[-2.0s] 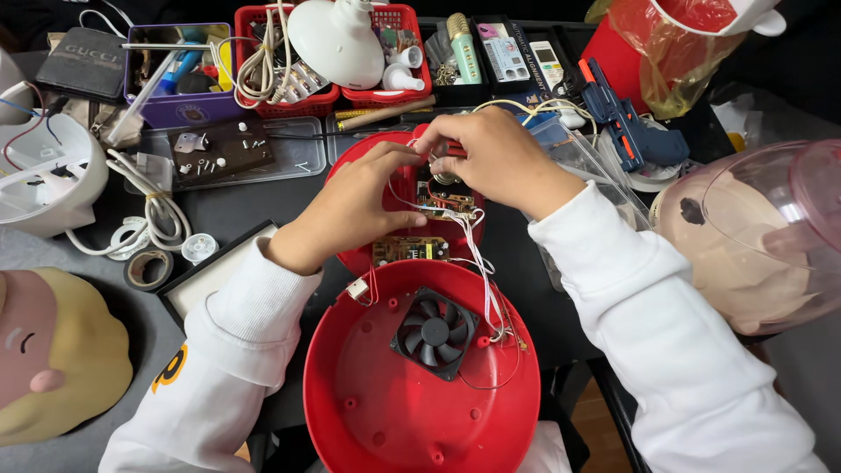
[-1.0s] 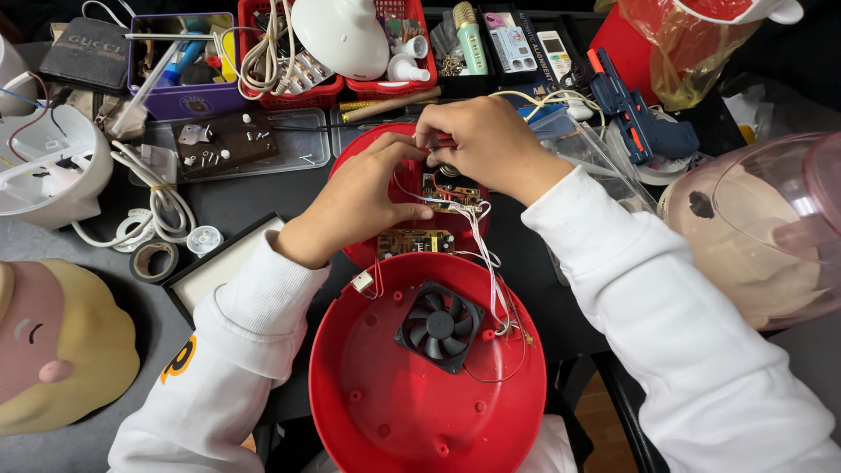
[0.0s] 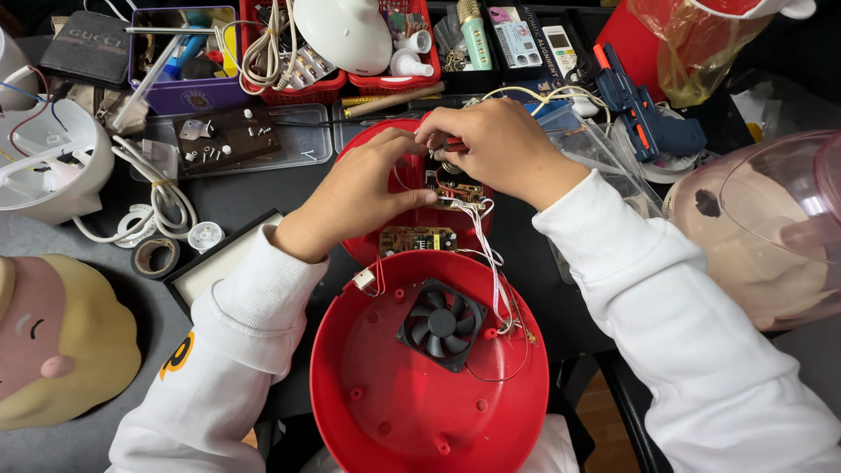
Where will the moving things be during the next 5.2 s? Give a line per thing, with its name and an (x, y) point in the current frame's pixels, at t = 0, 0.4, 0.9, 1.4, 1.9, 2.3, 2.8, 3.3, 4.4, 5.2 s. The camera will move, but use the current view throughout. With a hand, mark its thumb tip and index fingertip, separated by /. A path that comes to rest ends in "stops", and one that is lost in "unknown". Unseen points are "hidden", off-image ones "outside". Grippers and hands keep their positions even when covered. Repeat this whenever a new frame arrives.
red-handled screwdriver: (455, 142) (458, 139) (458, 141) (453, 142) hidden hidden hidden (592, 187) (676, 250) (674, 245)
clear plastic parts box with hinged lid: (598, 168) (598, 168) (598, 168) (598, 168) (598, 168) (598, 168) (598, 168) (598, 168) (578, 191) (579, 192)
right hand: (437, 156)/(430, 143) (433, 157)/(429, 142) (434, 155)/(430, 144) (431, 158)/(439, 154) (434, 155)/(443, 148) (442, 154)/(441, 153) (436, 158)/(433, 161) (546, 185)/(539, 183) (648, 259)/(641, 253) (648, 254)/(648, 248)

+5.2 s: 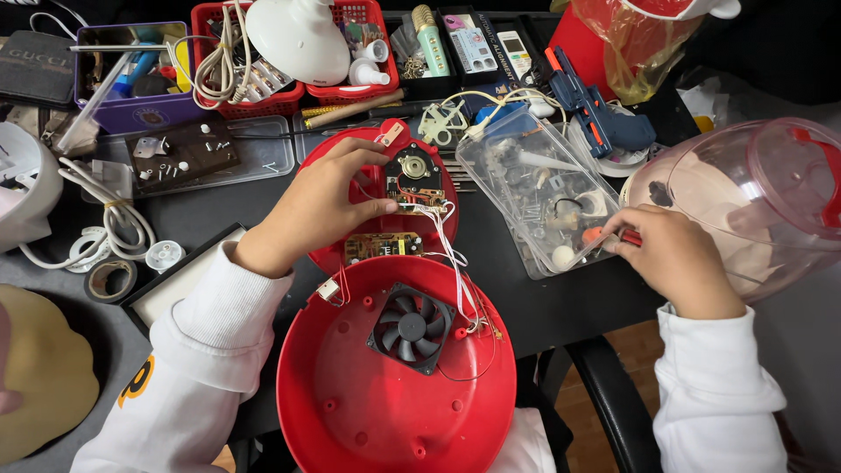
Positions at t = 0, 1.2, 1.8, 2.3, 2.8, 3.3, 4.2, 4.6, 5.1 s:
red-handled screwdriver: (632, 238) (637, 233) (632, 207) (642, 211) (680, 219) (671, 222) (669, 198) (664, 195) (697, 211)
clear plastic parts box with hinged lid: (541, 192) (552, 188) (538, 175) stops
white plastic ring fitting: hidden hidden hidden hidden (589, 204) (589, 204) (615, 190) (611, 188) (617, 203)
right hand: (610, 248)/(609, 242) (625, 230)/(626, 232) (576, 185)/(581, 180) (578, 190)/(575, 170) (627, 239)/(634, 243) (609, 242)/(610, 229) (621, 195)/(628, 186) (626, 192)/(618, 181) (618, 209)/(630, 199)

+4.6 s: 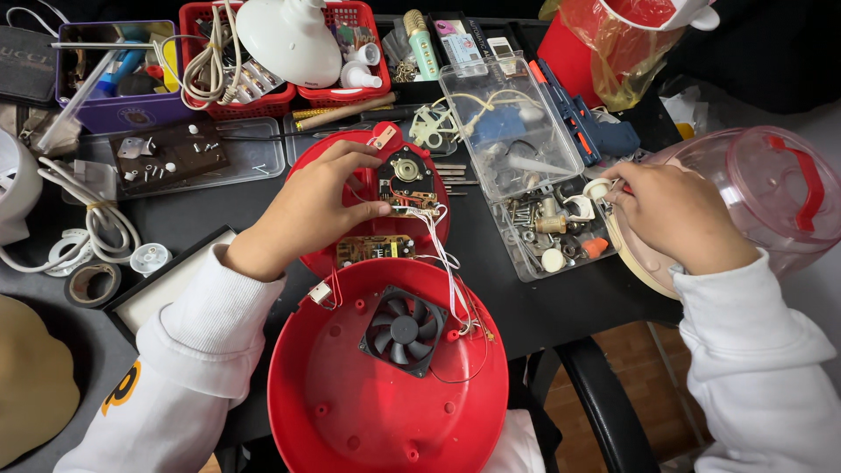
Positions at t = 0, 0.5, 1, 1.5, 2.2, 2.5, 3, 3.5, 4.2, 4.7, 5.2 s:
red-handled screwdriver: (650, 197) (681, 213) (650, 234) (630, 223) (617, 212) (623, 220) (622, 214) (636, 250) (593, 235) (595, 225) (629, 223)
white round cap: (552, 260) (552, 260) (552, 260) (552, 260) (552, 260) (552, 260) (552, 260) (552, 260) (544, 239) (542, 222) (583, 228)
right hand: (614, 195)/(606, 183) (606, 211)/(617, 202) (587, 253)/(591, 261) (574, 258)/(587, 251) (587, 221)/(590, 222) (557, 212)/(594, 192) (576, 215)/(584, 187) (586, 252)/(582, 254) (552, 241)/(546, 231) (559, 215)/(552, 214) (599, 217)/(591, 227)

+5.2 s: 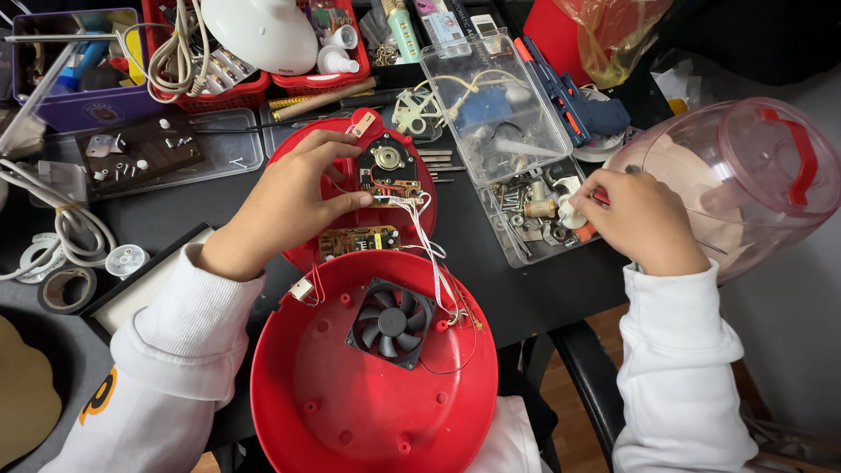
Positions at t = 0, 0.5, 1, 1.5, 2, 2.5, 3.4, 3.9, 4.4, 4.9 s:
red-handled screwdriver: (618, 205) (585, 215) (590, 218) (602, 216) (595, 212) (587, 201) (596, 171) (640, 166) (593, 189) (588, 196)
brass valve fitting: (540, 208) (537, 203) (550, 218) (559, 237) stops
right hand: (587, 199)/(580, 210) (542, 212)/(532, 191) (563, 219)/(542, 208) (568, 213)/(562, 220) (547, 206)/(544, 199) (543, 209)/(534, 205) (558, 170)/(547, 166) (629, 135)/(646, 149) (557, 197)/(553, 191) (545, 200)/(545, 204)

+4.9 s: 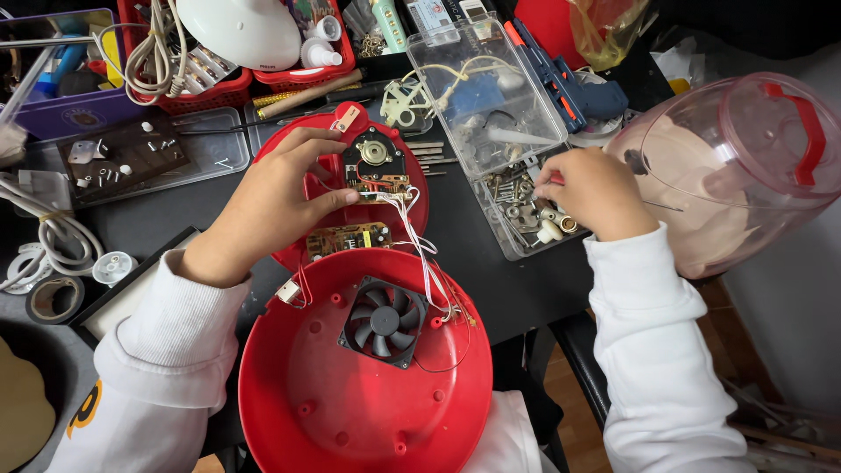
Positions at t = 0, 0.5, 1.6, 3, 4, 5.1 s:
red-handled screwdriver: (585, 184) (583, 193) (595, 197) (640, 176) (576, 183) (585, 189)
right hand: (541, 190)/(541, 193) (540, 197)/(532, 200) (547, 189)/(552, 193) (565, 157)/(620, 122) (538, 187)/(535, 185) (530, 181)/(532, 182)

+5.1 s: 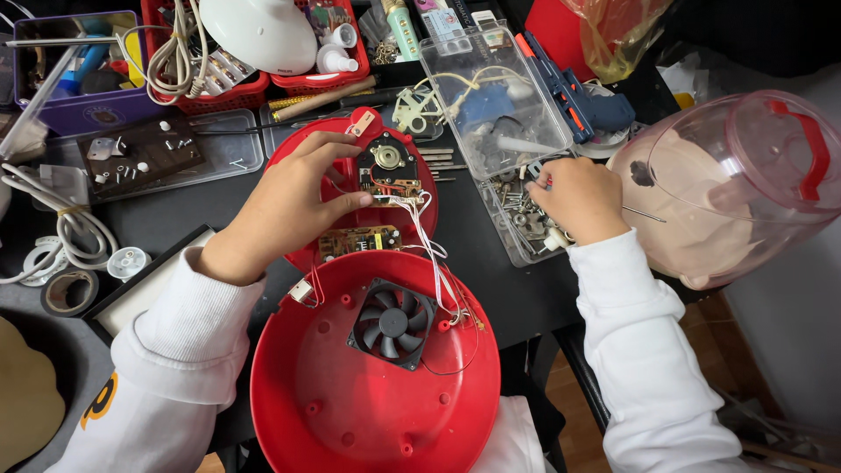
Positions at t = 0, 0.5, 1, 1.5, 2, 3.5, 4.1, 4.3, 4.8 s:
red-handled screwdriver: (591, 198) (597, 201) (594, 205) (594, 202) (586, 200) (588, 198) (554, 203) (573, 201) (561, 205)
right hand: (537, 188)/(539, 190) (544, 181)/(540, 170) (541, 186)/(539, 166) (544, 181)/(542, 166) (534, 185)/(529, 169) (554, 188)/(538, 191) (512, 209)/(501, 191) (518, 205)/(519, 183) (514, 209)/(510, 200)

